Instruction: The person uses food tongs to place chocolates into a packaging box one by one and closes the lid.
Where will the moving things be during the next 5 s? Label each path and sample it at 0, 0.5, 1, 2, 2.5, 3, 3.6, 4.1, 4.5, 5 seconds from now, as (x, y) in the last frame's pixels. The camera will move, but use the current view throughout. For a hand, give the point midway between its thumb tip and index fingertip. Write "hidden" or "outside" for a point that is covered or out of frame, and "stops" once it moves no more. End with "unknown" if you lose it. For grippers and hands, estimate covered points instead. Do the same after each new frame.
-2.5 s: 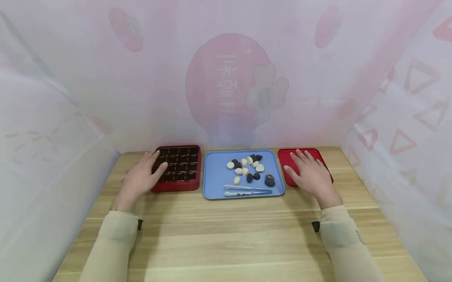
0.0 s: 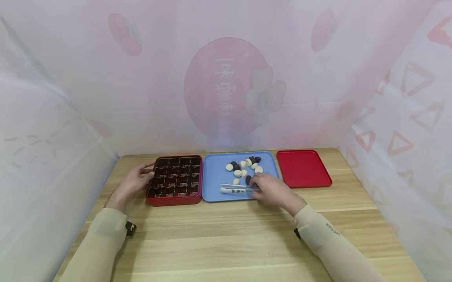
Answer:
small metal food tongs: (242, 189) (239, 183) (245, 171) (250, 172) (250, 173) (239, 171) (227, 168) (213, 170) (202, 173) (198, 177)
dark chocolate piece: (248, 179) (248, 179) (248, 179) (246, 181) (246, 183) (233, 182) (218, 180) (202, 181) (192, 184) (192, 188)
right hand: (246, 190) (239, 181) (243, 162) (246, 164) (242, 169) unknown

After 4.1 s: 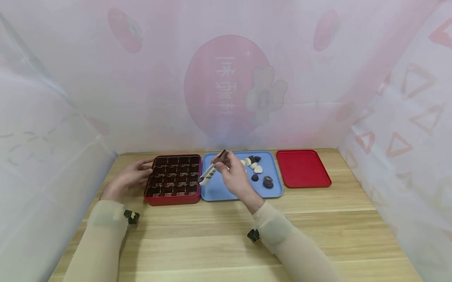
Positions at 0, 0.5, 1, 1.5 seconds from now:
small metal food tongs: (212, 169) (201, 172) (197, 177) hidden
dark chocolate piece: (201, 180) (191, 183) (190, 187) hidden
right hand: (209, 161) (198, 164) (194, 169) unknown

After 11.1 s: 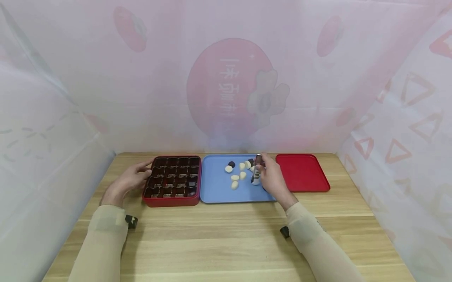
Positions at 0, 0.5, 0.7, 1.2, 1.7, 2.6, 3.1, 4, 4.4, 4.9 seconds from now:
small metal food tongs: (256, 170) (253, 170) (249, 169) (235, 163) (220, 159) (198, 163) (196, 165) (219, 152) (231, 150) (235, 153)
dark chocolate piece: (253, 180) (249, 180) (244, 178) (229, 173) (213, 170) (192, 173) stops
right hand: (250, 164) (246, 163) (243, 162) (229, 157) (214, 153) (194, 157) (191, 158) (216, 146) (228, 144) (230, 145)

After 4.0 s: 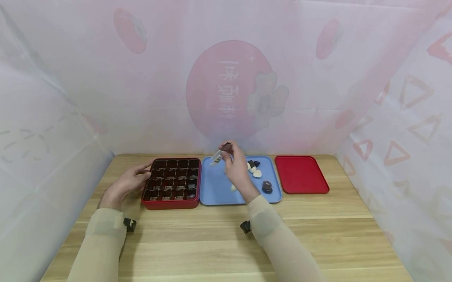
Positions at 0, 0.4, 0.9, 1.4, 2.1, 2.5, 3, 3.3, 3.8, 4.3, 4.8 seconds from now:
small metal food tongs: (219, 154) (231, 152) (235, 155) (235, 157) (238, 161) (238, 162) (238, 161) (239, 161) (237, 155) (223, 153) (208, 153)
dark chocolate piece: (231, 166) (231, 166) (231, 166) (231, 167) (234, 170) (234, 170) (233, 170) (234, 170) (231, 164) (217, 161) (202, 160)
right hand: (215, 149) (227, 146) (230, 147) (230, 149) (231, 154) (231, 154) (233, 154) (235, 154) (232, 148) (218, 145) (203, 147)

